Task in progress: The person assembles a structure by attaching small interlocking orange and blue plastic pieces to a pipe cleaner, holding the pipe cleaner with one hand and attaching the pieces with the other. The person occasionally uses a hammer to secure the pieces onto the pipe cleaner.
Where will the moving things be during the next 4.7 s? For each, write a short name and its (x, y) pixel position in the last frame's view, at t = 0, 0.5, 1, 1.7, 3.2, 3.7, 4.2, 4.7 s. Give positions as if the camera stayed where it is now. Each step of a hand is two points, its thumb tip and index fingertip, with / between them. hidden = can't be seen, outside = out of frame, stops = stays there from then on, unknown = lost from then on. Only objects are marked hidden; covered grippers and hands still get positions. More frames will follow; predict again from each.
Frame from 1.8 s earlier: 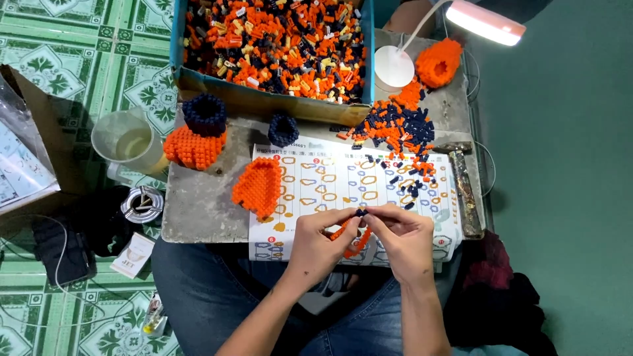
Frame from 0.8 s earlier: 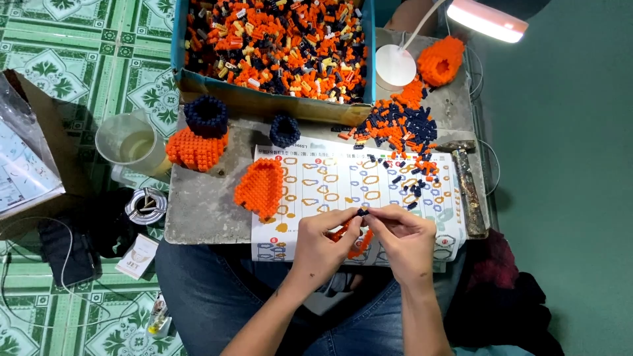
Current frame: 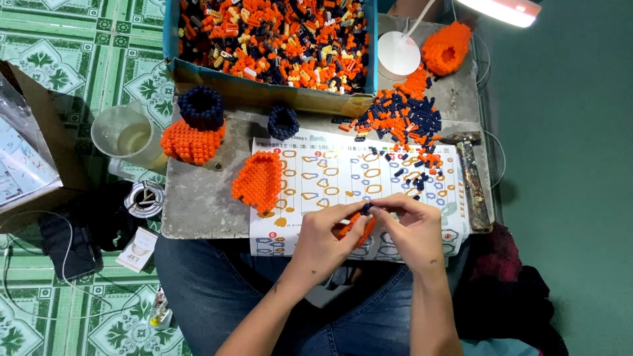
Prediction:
small navy block: (415, 198) (415, 198) (415, 198) (415, 198) (399, 198) stops
left hand: (366, 220)/(365, 202) (355, 216)/(352, 202) (363, 244)/(351, 205) (365, 238)/(360, 208) (355, 222)/(350, 223) (387, 248)/(380, 249) (386, 260)/(371, 263) (383, 243)/(378, 240)
right hand: (368, 211)/(369, 201) (380, 199)/(359, 190) (372, 215)/(360, 192) (407, 207)/(410, 190) (402, 210)/(404, 199) (403, 208)/(406, 199) (403, 210)/(405, 202) (403, 208)/(403, 196)

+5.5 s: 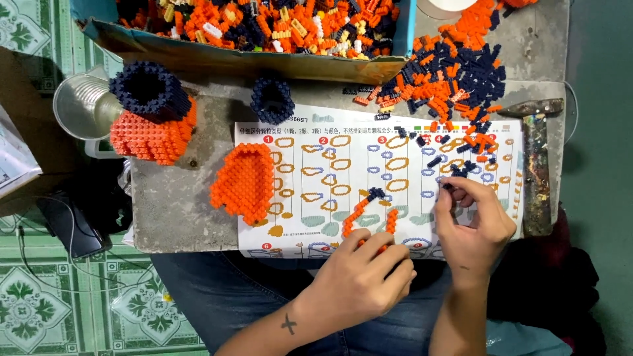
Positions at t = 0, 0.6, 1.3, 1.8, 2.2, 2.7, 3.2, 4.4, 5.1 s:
small navy block: (446, 186) (446, 183) (439, 180) (440, 180) (440, 181) (438, 180) (439, 180) (405, 188) (384, 193)
left hand: (407, 270)/(403, 267) (397, 252)/(399, 224) (411, 276)/(416, 264) (410, 270)/(412, 260) (407, 268)/(411, 259) (404, 266)/(409, 246) (405, 266)/(412, 247) (400, 250)/(393, 219) (390, 248)/(384, 218)
right hand: (444, 193)/(450, 180) (443, 190)/(450, 174) (441, 188)/(446, 175) (440, 188)/(446, 172) (441, 190)/(445, 177) (441, 189)/(443, 177) (441, 189)/(445, 177) (412, 196)/(409, 183) (387, 202)/(390, 188)

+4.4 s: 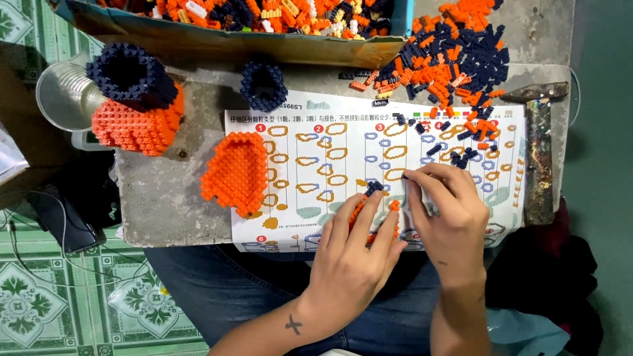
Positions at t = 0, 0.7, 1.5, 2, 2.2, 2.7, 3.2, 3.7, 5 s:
small navy block: (405, 177) (382, 183) (381, 182) (381, 181) (379, 181) (386, 186) (381, 184) (381, 183) (396, 191)
left hand: (399, 241)/(393, 210) (389, 239)/(383, 209) (388, 237)/(382, 209) (388, 236)/(382, 205) (387, 233)/(380, 207) (387, 233)/(382, 205) (383, 232)/(375, 191) (381, 232)/(375, 191) (393, 209)/(388, 190)
right hand: (411, 186)/(408, 172) (386, 193)/(389, 178) (386, 193)/(387, 180) (388, 192)/(385, 179) (387, 192)/(383, 177) (398, 195)/(394, 176) (390, 193)/(389, 179) (387, 192)/(385, 180) (401, 191)/(400, 181)

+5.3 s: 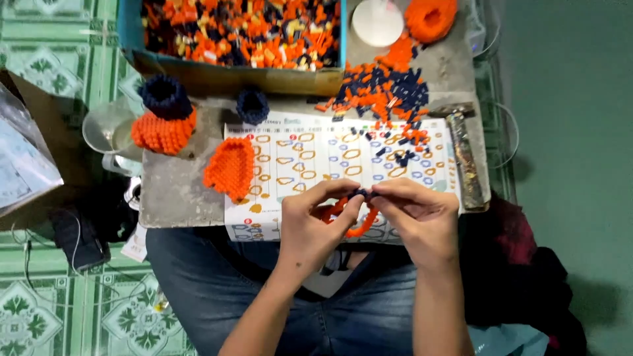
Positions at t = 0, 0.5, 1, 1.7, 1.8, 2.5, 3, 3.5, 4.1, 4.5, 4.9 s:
orange and navy block ring: (353, 213) (355, 233) (351, 225) (344, 225) (348, 223) (340, 209) (334, 203) (330, 202) (331, 198) stops
left hand: (362, 199)/(357, 185) (368, 227)/(364, 203) (361, 222)/(352, 203) (358, 225)/(353, 204) (357, 226)/(355, 204) (346, 205)/(345, 188) (335, 192)/(330, 176) (330, 190)/(328, 175) (332, 190)/(330, 181) stops
right hand: (371, 199)/(373, 186) (380, 218)/(378, 203) (372, 210)/(370, 195) (364, 207)/(362, 193) (365, 207)/(363, 193) (361, 199)/(358, 184) (352, 186)/(348, 173) (350, 190)/(348, 173) stops

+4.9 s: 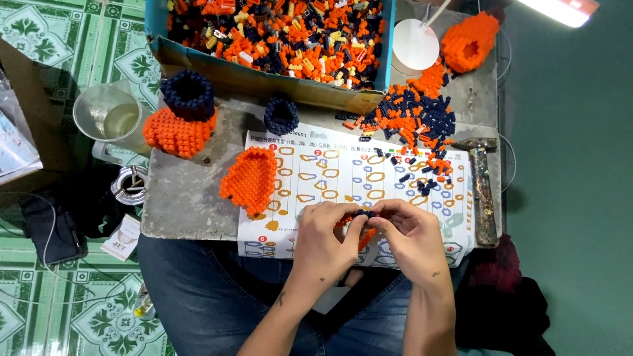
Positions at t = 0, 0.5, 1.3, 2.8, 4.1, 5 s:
orange and navy block ring: (357, 229) (353, 229) (348, 230) (348, 226) (345, 222) (351, 223)
left hand: (361, 223)/(359, 212) (365, 220)/(362, 214) (356, 225)/(353, 218) (355, 216)/(356, 205) (355, 210)/(353, 198) (338, 217)/(333, 191)
right hand: (372, 225)/(371, 211) (370, 222)/(368, 211) (370, 222)/(366, 211) (370, 214)/(364, 203) (364, 210)/(363, 199) (376, 201)/(376, 192)

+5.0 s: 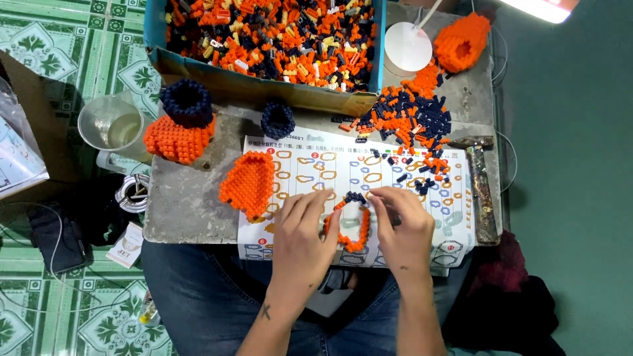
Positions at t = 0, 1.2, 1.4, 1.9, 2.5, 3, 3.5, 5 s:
small navy block: hidden hidden hidden hidden hidden hidden (417, 195) (395, 217)
left hand: (335, 216)/(330, 191) (339, 240)/(335, 222) (333, 243)/(333, 232) (335, 245)/(334, 237) (337, 248)/(337, 242) (347, 242)/(346, 228) (361, 254)/(360, 233) (367, 259)/(368, 240)
right hand: (373, 200)/(374, 191) (363, 222)/(363, 200) (364, 222)/(363, 202) (359, 228)/(360, 208) (376, 223)/(374, 209) (429, 206)/(427, 189) (413, 205)/(421, 188) (397, 224)/(399, 212)

